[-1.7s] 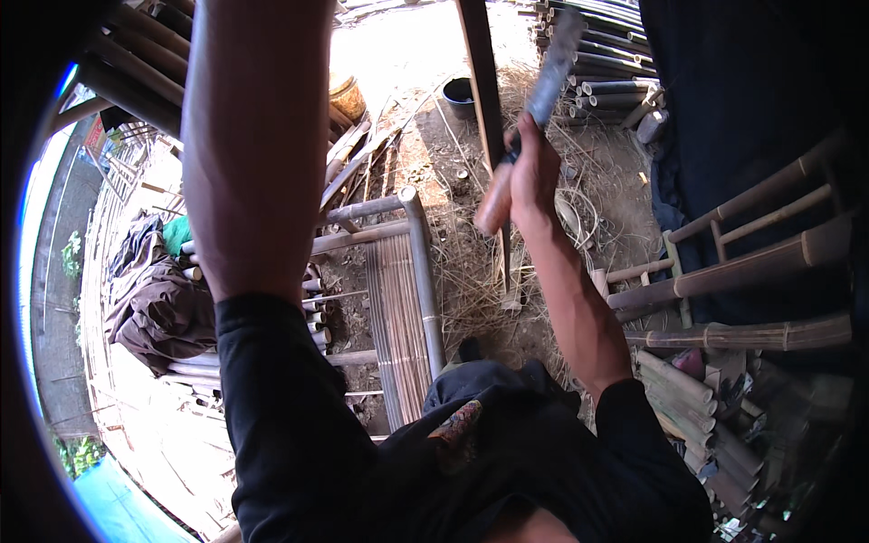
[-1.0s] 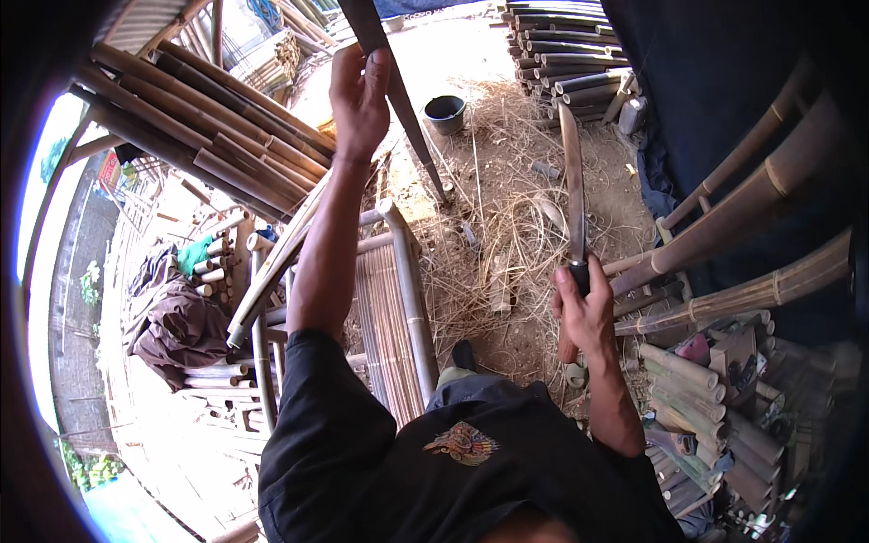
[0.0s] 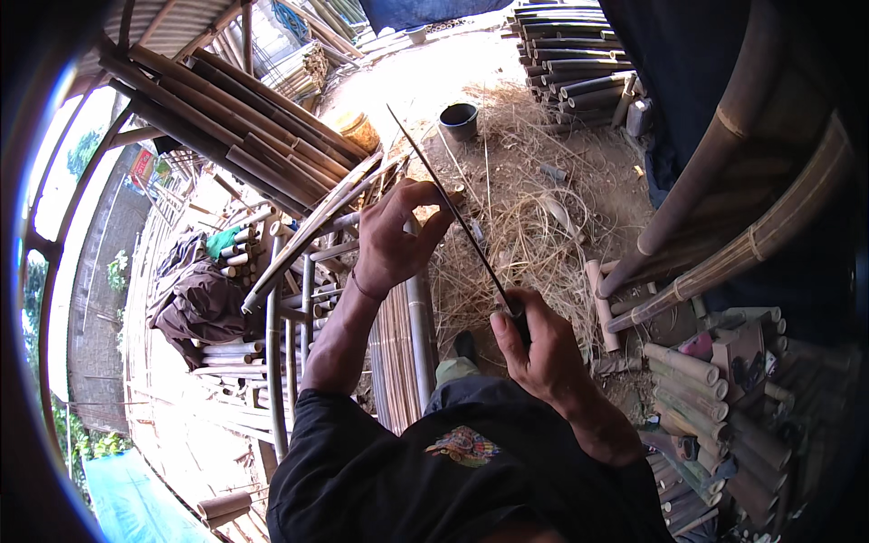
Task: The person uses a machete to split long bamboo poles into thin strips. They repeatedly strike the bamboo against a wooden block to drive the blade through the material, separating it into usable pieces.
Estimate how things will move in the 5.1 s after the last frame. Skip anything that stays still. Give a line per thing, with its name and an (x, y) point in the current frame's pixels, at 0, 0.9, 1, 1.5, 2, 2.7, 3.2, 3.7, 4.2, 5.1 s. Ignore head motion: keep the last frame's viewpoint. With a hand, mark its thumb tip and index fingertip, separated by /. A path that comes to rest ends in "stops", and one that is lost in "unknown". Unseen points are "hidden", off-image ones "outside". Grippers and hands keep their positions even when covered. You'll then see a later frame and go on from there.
machete with wooden handle: (470, 233) (484, 178) (502, 176) (488, 188) (457, 140) (433, 173) (372, 190) (438, 231) (457, 244) (525, 209)
long bamboo strip: (445, 201) (447, 158) (463, 155) (459, 150) (437, 69) (387, 57) (329, 161) (389, 156) (428, 167) (432, 186)
thin bamboo strip: hidden hidden hidden hidden (440, 71) (387, 86) (287, 217) (324, 228) (332, 244) (356, 214)
left hand: (450, 215)/(441, 192) (568, 86)/(560, 53) (605, 81)/(594, 38) (536, 84)/(528, 51) (422, 29)/(422, 23) outside (295, 153)/(294, 142) (398, 160)/(390, 166) (401, 140)/(394, 150) (423, 141)/(422, 145)
right hand: (496, 319)/(506, 300) (489, 213)/(505, 221) (501, 214)/(515, 222) (490, 227)/(502, 231) (449, 172)/(469, 176) (434, 186)/(443, 195) (369, 221)/(389, 219) (431, 243)/(445, 251) (465, 265)/(476, 266) (505, 238)/(512, 228)

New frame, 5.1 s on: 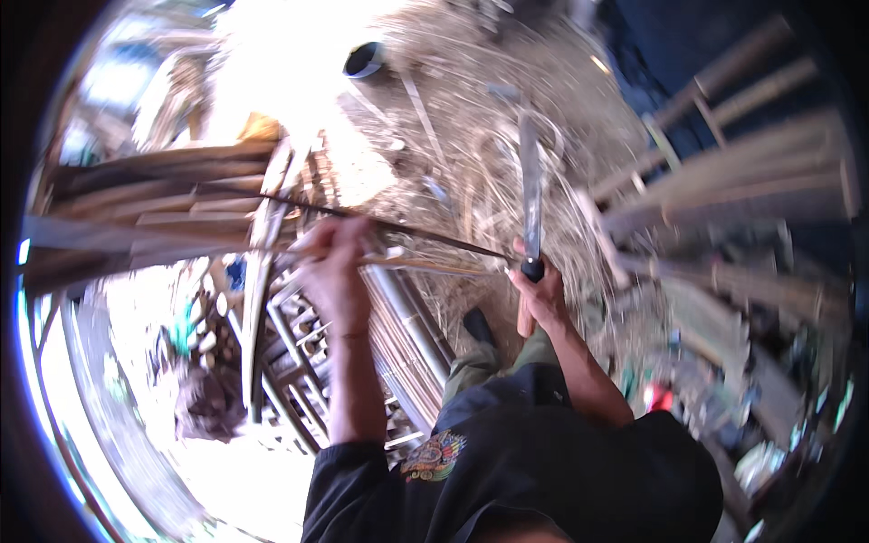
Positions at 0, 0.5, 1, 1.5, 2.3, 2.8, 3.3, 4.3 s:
machete with wooden handle: (532, 224) (460, 185) (491, 171) (448, 191) (361, 283) (366, 359) (456, 303) hidden
long bamboo strip: (387, 225) (387, 111) (470, 170) (433, 198) (326, 283) (333, 413) (331, 415) outside
thin bamboo strip: (299, 254) (311, 264) (331, 339) (216, 504) (362, 495) (391, 386) stops
left hand: (358, 222)/(358, 227) (302, 335)/(319, 301) (344, 372)/(350, 343) (218, 517)/(243, 478) (284, 465)/(294, 461) (291, 482)/(291, 454) (318, 509)/(332, 484) outside
right hand: (516, 277)/(520, 256) (463, 235)/(456, 231) (482, 212)/(475, 210) (456, 224)/(450, 225) (352, 291)/(356, 293) (376, 370)/(379, 364) (447, 322)/(441, 309) (468, 370)/(470, 353)

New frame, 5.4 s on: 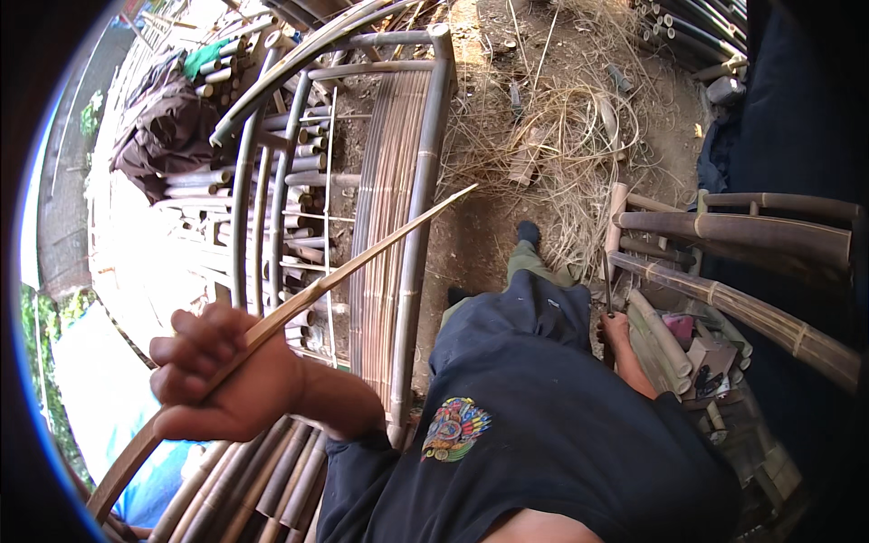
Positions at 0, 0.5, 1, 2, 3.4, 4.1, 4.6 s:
machete with wooden handle: (607, 285) (640, 260) (617, 161) hidden (518, 126) (556, 144) (520, 131)
long bamboo strip: (278, 319) (485, 55) (596, 91) (616, 105) (570, 66) (560, 88) (547, 102)
left hand: (165, 435)/(210, 391) (374, 2)/(433, 28) unknown
right hand: (604, 315)/(605, 320) (635, 276)/(634, 282) (642, 222)/(634, 228) (584, 206)/(585, 217) (544, 160)/(551, 171) (566, 163)/(566, 179) (535, 151)/(539, 161)

